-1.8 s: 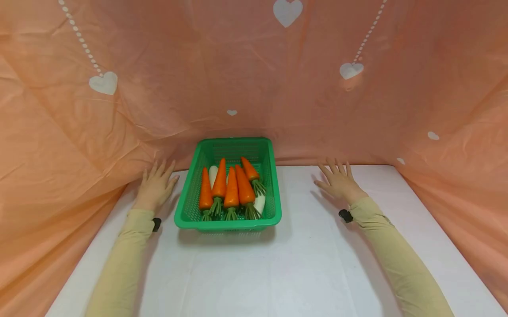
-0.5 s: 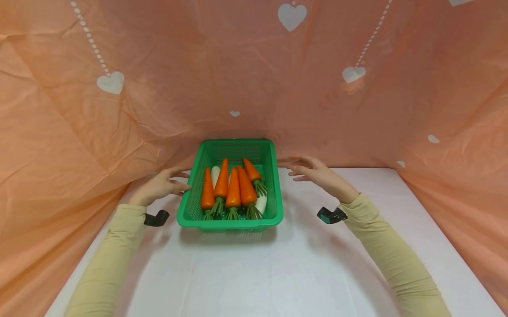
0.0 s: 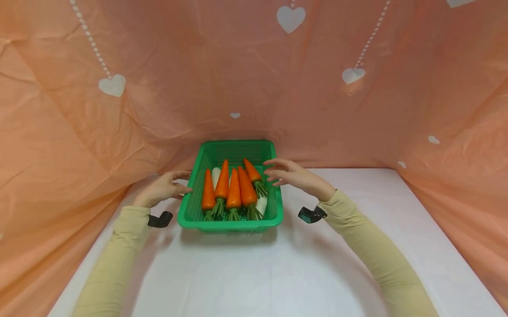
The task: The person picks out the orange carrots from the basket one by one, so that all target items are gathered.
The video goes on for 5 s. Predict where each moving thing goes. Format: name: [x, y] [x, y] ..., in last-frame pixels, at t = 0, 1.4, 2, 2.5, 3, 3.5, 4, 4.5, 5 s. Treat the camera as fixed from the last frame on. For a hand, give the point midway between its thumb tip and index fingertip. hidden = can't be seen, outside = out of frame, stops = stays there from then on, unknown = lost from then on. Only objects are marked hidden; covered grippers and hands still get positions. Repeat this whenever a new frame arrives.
orange carrot: [247, 191] [245, 191] [243, 191] [243, 189] [241, 187] [254, 167] [294, 158] [300, 178] [298, 185]
right hand: [263, 170] [240, 179] [239, 184] [239, 186] [239, 183] [252, 163] [293, 155] [298, 179] [295, 186]

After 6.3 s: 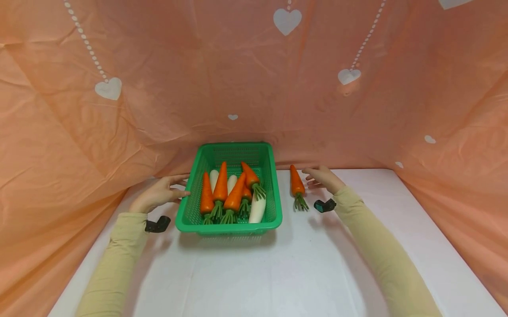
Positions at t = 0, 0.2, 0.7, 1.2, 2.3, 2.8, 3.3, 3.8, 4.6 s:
orange carrot: [236, 195] [236, 195] [236, 195] [236, 195] [228, 196] [227, 196] [229, 177] [270, 156] [316, 167]
right hand: [300, 172] [300, 163] [274, 153] [241, 175] [225, 196] [223, 199] [228, 175] [269, 153] [317, 167]

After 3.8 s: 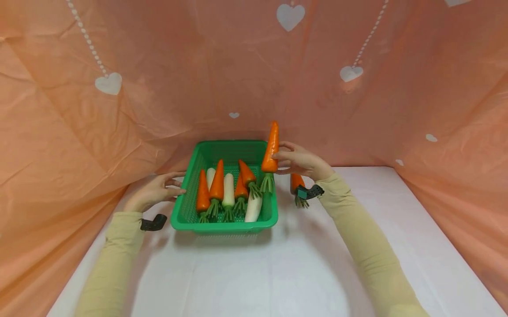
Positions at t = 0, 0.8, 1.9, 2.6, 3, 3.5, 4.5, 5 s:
orange carrot: [271, 153] [317, 165] [310, 179] stops
right hand: [270, 150] [317, 164] [310, 179] [308, 177] [317, 173] unknown

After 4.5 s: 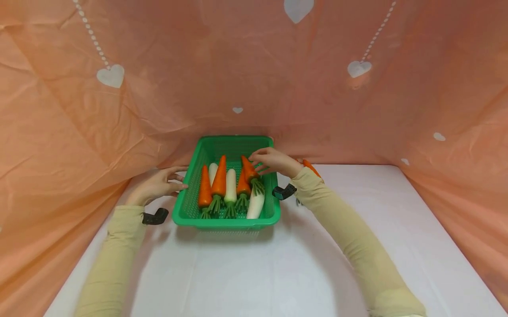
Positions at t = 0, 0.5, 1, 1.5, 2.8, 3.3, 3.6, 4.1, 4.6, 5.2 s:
orange carrot: [249, 170] [249, 169] [250, 171] [243, 169] [235, 170] [236, 163] [250, 153] [290, 151] [318, 157] [335, 170]
right hand: [247, 158] [242, 160] [240, 161] [240, 166] [230, 172] [235, 163] [250, 153] [290, 151] [319, 158] [335, 171]

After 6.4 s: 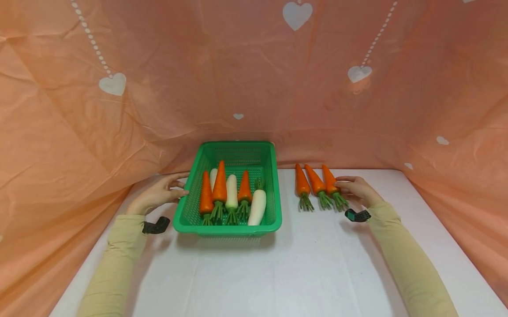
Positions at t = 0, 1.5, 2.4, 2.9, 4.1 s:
right hand: [332, 182] [334, 185] [334, 167] [293, 156] [227, 178]

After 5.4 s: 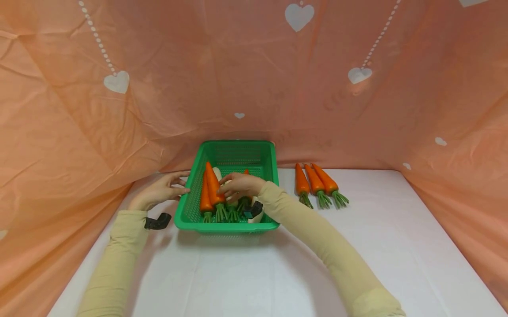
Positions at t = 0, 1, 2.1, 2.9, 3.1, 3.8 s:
orange carrot: [214, 187] [221, 167] [348, 165] [346, 177] [345, 177] [342, 179]
right hand: [215, 187] [222, 170] [350, 168] [348, 178] stops

